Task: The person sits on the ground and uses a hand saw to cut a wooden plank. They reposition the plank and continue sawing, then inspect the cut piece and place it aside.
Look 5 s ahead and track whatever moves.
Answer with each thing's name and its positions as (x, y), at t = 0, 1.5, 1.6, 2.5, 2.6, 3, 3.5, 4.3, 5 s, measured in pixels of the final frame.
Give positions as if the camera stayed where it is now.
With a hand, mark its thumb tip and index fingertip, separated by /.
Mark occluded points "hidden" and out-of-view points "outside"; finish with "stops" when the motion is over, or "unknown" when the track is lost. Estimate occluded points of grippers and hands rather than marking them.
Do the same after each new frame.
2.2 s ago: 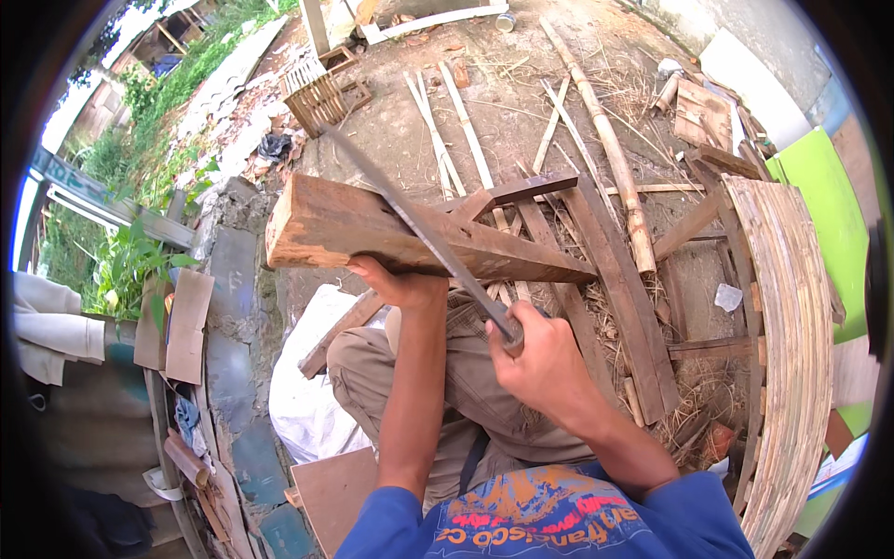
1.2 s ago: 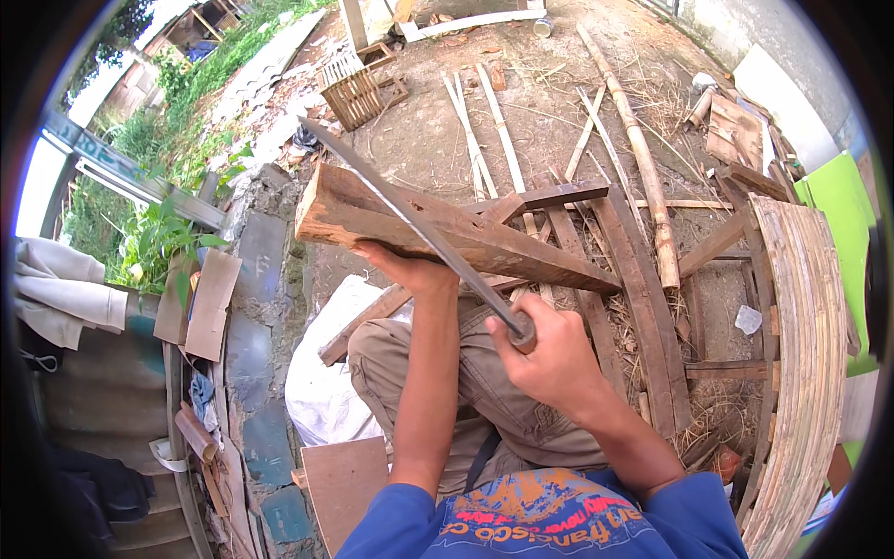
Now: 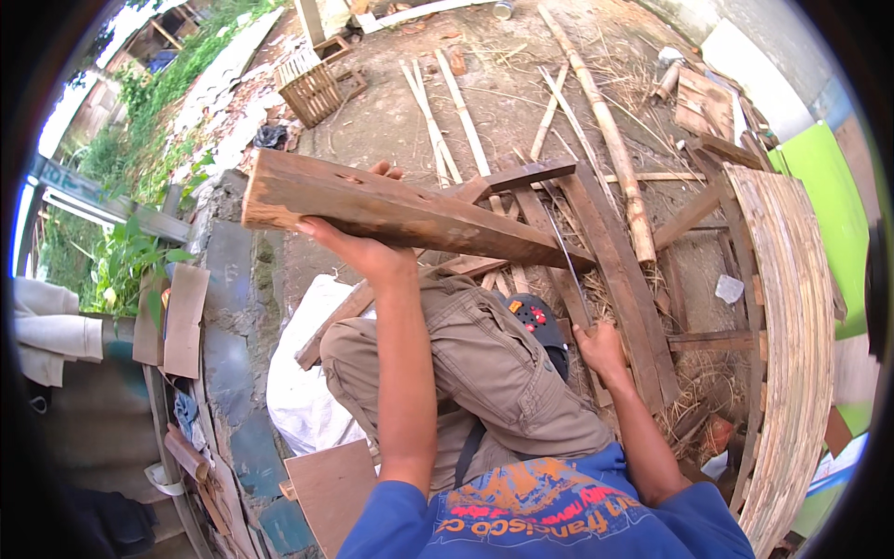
thick brown wooden beam: (412, 218) (419, 222) (420, 224) (427, 231) (431, 229) (424, 234) stops
long-bladed machete: (568, 263) (501, 275) (502, 276) (532, 287) (561, 282) (526, 280) (514, 273) (538, 295) (560, 291)
left hand: (294, 237)/(322, 176) (280, 221)/(284, 194) (279, 225)/(283, 198) (279, 245)/(284, 206) (280, 246)/(285, 203) (277, 254)/(283, 212) (278, 260)/(291, 210) (277, 260)/(290, 211) (277, 260)/(283, 216)
right hand: (574, 327)/(587, 332) (551, 335)/(559, 357) (548, 339)/(557, 362) (568, 335)/(576, 356) (578, 326)/(584, 349) (572, 332)/(578, 355) (561, 328)/(570, 349) (576, 349)/(582, 372) (582, 338)/(587, 363)

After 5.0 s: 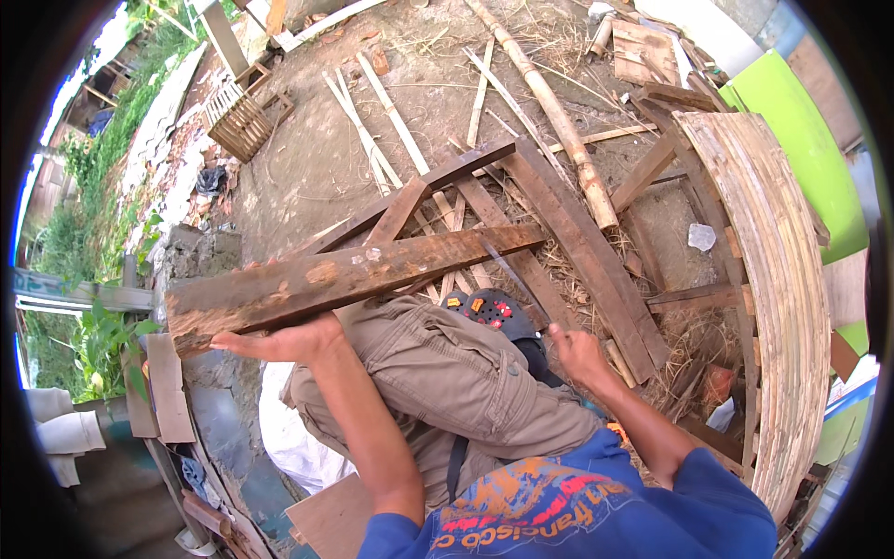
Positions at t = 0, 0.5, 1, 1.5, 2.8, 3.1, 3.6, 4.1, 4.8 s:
long-bladed machete: (518, 282) (518, 266) (523, 279) (509, 290) (499, 263) (491, 277) (515, 262) (526, 265) (524, 270)
right hand: (550, 327)/(562, 349) (540, 305)/(550, 332) (552, 321)/(566, 341) (546, 326)/(556, 343) (539, 298)/(559, 315) (543, 312)/(562, 328) (546, 300)/(565, 314) (553, 301)/(572, 324) (555, 305)/(572, 325)

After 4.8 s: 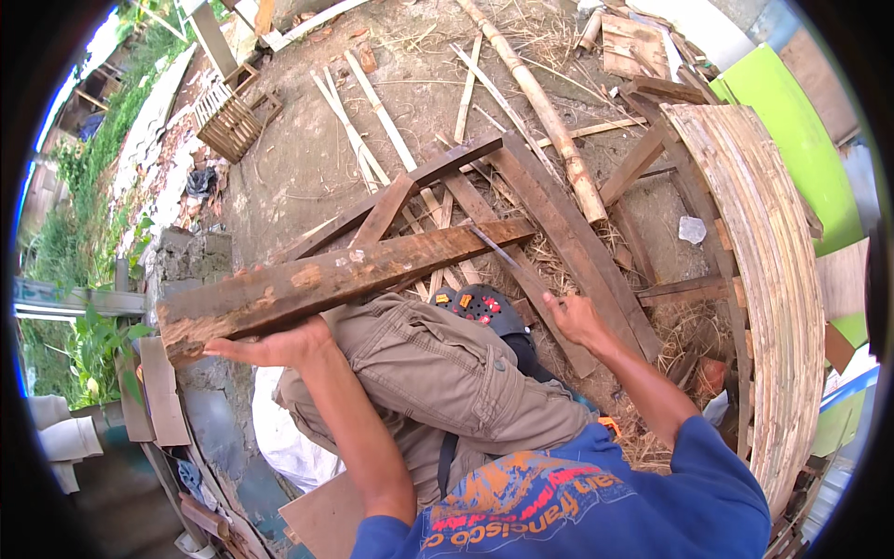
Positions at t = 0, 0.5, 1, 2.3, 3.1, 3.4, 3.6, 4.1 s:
thick brown wooden beam: (346, 274) (349, 265) (347, 267) (348, 268) (352, 261) (355, 261) (350, 268) (355, 256)
long-bladed machete: (511, 261) (515, 254) (494, 257) (492, 261) (479, 219) (503, 217) (476, 247) (519, 245)
left hand: (207, 347)/(209, 294) (202, 339)/(205, 287) (201, 345)/(207, 290) (203, 337)/(205, 289) (205, 332)/(207, 281) (204, 332)/(210, 279) (201, 338)/(207, 288) (214, 296)/(221, 257)
right hand: (543, 296)/(561, 316) (539, 284)/(555, 301) (537, 294)/(553, 310) (526, 302)/(538, 316) (506, 255)/(522, 275) (521, 255)/(537, 278) (517, 281)/(532, 295) (542, 275)/(557, 295)

